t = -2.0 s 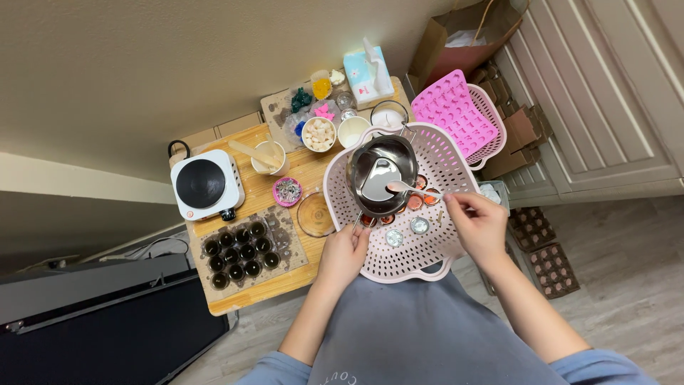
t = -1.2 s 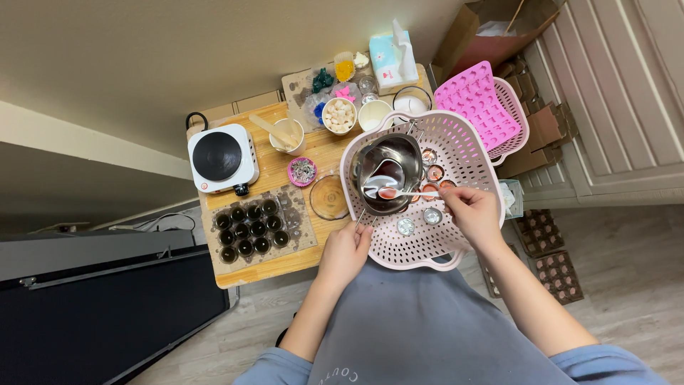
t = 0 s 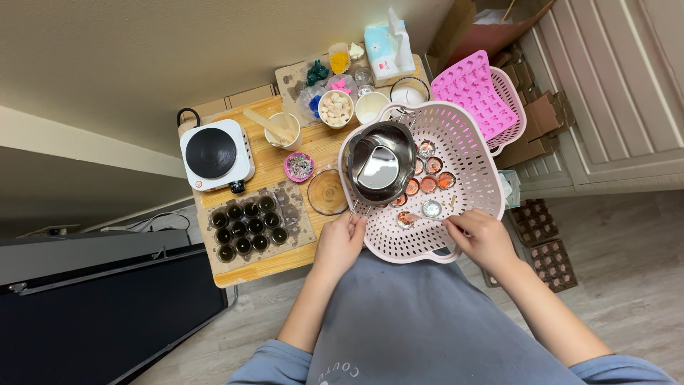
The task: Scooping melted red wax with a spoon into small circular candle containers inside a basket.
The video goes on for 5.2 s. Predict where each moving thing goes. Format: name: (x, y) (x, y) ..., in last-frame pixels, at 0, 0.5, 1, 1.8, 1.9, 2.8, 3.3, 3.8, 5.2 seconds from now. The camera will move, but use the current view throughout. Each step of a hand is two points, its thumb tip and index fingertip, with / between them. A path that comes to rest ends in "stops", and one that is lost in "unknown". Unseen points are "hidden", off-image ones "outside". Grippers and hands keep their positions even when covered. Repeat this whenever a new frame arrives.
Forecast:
steel melting pot: (381, 164) (379, 165) (380, 164) (380, 165) (381, 165) (382, 162) (380, 164) (384, 164) (403, 168)
white plastic spoon: (424, 219) (420, 217) (432, 200) (401, 182) (403, 182) (433, 207) (419, 218) (439, 204) (432, 183)
left hand: (364, 219)/(359, 229) (364, 220)/(359, 229) (364, 220)/(358, 228) (364, 219)/(358, 228) (364, 220)/(359, 228) (364, 217)/(358, 227) (364, 219)/(358, 229) (366, 219)/(359, 228) (381, 222)/(374, 229)
right hand: (448, 225)/(449, 222) (434, 224)/(436, 221) (456, 211)/(460, 209) (433, 179)/(430, 187) (437, 179)/(433, 188) (467, 207)/(464, 213) (436, 226)/(440, 224) (470, 207)/(472, 207) (468, 183)/(463, 187)

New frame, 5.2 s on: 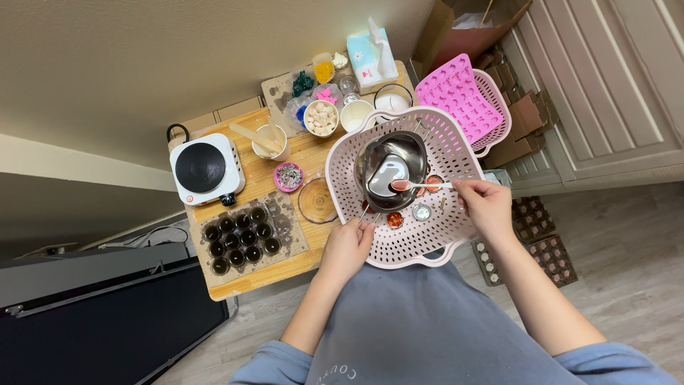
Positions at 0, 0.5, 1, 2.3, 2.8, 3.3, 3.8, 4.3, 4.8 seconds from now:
steel melting pot: (392, 172) (390, 170) (389, 171) (390, 171) (392, 173) (390, 172) (386, 170) (384, 168) (379, 165)
white plastic spoon: (422, 185) (450, 203) (444, 214) (444, 180) (414, 184) (417, 183) (444, 198) (444, 210) (438, 210)
right hand: (457, 184)/(453, 188) (487, 203)/(483, 209) (470, 214)/(471, 213) (476, 185)/(479, 186) (444, 181)/(443, 186) (451, 181)/(447, 184) (482, 198)/(477, 203) (471, 210)/(473, 208) (458, 217)/(461, 215)

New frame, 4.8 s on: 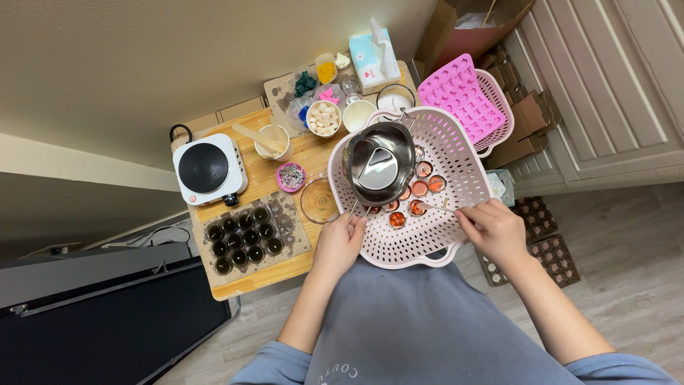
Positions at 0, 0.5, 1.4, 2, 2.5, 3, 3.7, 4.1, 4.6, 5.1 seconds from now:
steel melting pot: (379, 164) (355, 159) (334, 160) (326, 155) (298, 151) (292, 157) (307, 152) (338, 152) (351, 154) (349, 153)
white plastic spoon: (438, 209) (409, 155) (359, 170) (372, 153) (384, 161) (378, 169) (389, 158) (379, 151) (372, 163) (380, 159)
left hand: (364, 220)/(357, 230) (348, 216)/(343, 229) (331, 218)/(329, 231) (327, 213)/(325, 227) (307, 210)/(308, 224) (302, 215)/(305, 229) (313, 211)/(314, 223) (335, 211)/(333, 222) (345, 212)/(340, 224) (344, 210)/(341, 224)
right hand: (459, 215)/(462, 213) (450, 158)/(449, 156) (390, 167)/(389, 174) (407, 153)/(407, 162) (416, 162)/(415, 170) (400, 169)/(404, 175) (415, 166)/(418, 166) (413, 159)/(415, 158) (399, 162)/(399, 169) (412, 157)/(413, 169)

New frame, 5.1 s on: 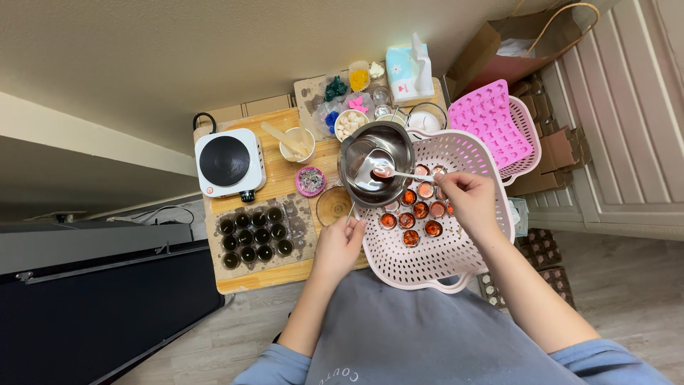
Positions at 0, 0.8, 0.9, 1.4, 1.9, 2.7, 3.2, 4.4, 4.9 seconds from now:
steel melting pot: (376, 165) (357, 156) (356, 156) (357, 157) (375, 159) (391, 164) (390, 162) (375, 158) (378, 158)
white plastic spoon: (405, 174) (434, 178) (431, 180) (421, 179) (447, 164) (412, 178) (423, 173) (441, 176) (446, 178)
left hand: (363, 221)/(358, 234) (350, 214)/(348, 225) (349, 215)/(347, 226) (350, 217)/(348, 228) (363, 218)/(358, 229) (374, 221)/(368, 230) (374, 219)/(367, 230) (363, 215)/(357, 227) (365, 214)/(359, 226)
right hand: (439, 177)/(437, 189) (466, 185)/(464, 189) (460, 186)/(459, 189) (438, 191)/(441, 190) (481, 179)/(483, 181) (444, 181)/(441, 189) (458, 178)/(453, 185) (461, 186)/(463, 187) (468, 187)/(471, 191)

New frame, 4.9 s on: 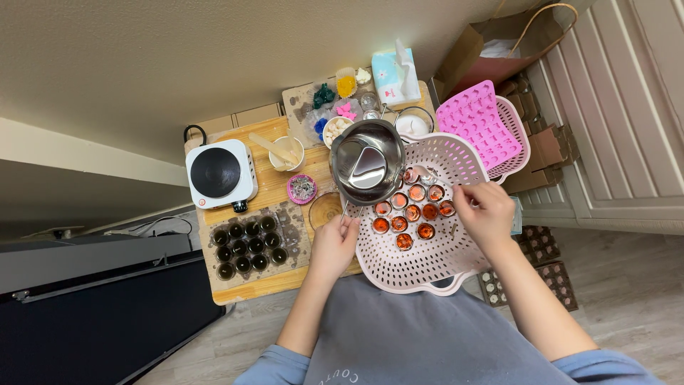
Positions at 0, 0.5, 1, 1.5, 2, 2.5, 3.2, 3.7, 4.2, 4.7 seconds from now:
steel melting pot: (368, 163) (387, 165) (396, 168) (396, 166) (389, 160) (386, 161) (382, 162) (372, 173) (340, 183) (326, 181)
white plastic spoon: (435, 180) (424, 172) (416, 183) (430, 176) (459, 180) (453, 182) (439, 170) (388, 192) (359, 195) (347, 190)
left hand: (357, 219)/(352, 232) (371, 222)/(365, 232) (379, 223)/(372, 233) (379, 221)/(374, 231) (375, 216)/(368, 228) (372, 216)/(366, 230) (371, 220)/(365, 231) (364, 231)/(359, 244) (340, 243)/(341, 255) (328, 244)/(330, 254)
right hand: (457, 187)/(460, 191) (452, 185)/(456, 187) (449, 185)/(446, 193) (468, 181)/(462, 186) (497, 186)/(491, 193) (476, 194)/(477, 194) (476, 183)/(478, 183) (412, 196)/(417, 195) (453, 176)/(455, 174) (441, 176)/(446, 177)

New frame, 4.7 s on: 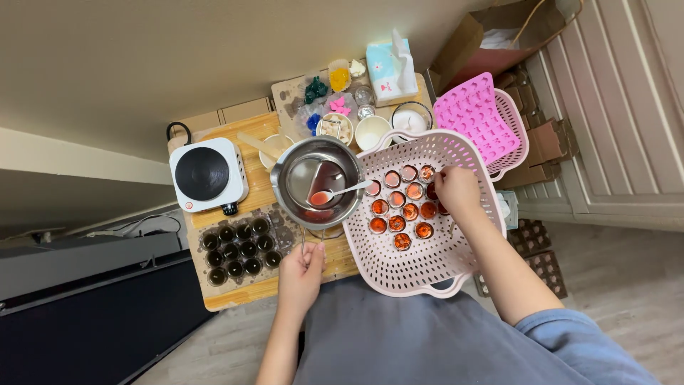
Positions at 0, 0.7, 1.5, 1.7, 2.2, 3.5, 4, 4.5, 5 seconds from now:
steel melting pot: (318, 182) (311, 177) (307, 179) (304, 184) (265, 191) (190, 167) (192, 164) (184, 164) (153, 164)
white plastic spoon: (341, 191) (335, 186) (332, 187) (330, 191) (291, 192) (213, 168) (215, 165) (207, 166) (180, 156)
small round metal candle container: (426, 173) (428, 171) (429, 176) (424, 181) (414, 188) (415, 192) (420, 191) (439, 197) (469, 189)
left hand: (321, 247)/(323, 257) (315, 237)/(317, 252) (313, 240)/(315, 254) (311, 245)/(314, 259) (281, 251)/(285, 263) (215, 210)/(223, 221) (215, 208)/(226, 213) (197, 221)/(196, 221) (225, 233)/(200, 238)
right hand: (437, 175)/(441, 176) (440, 173)/(445, 175) (443, 175)/(448, 176) (439, 178)/(444, 178) (432, 182)/(438, 180) (439, 186)/(445, 186) (444, 185)/(451, 186) (458, 191)/(465, 191) (482, 188)/(488, 190)

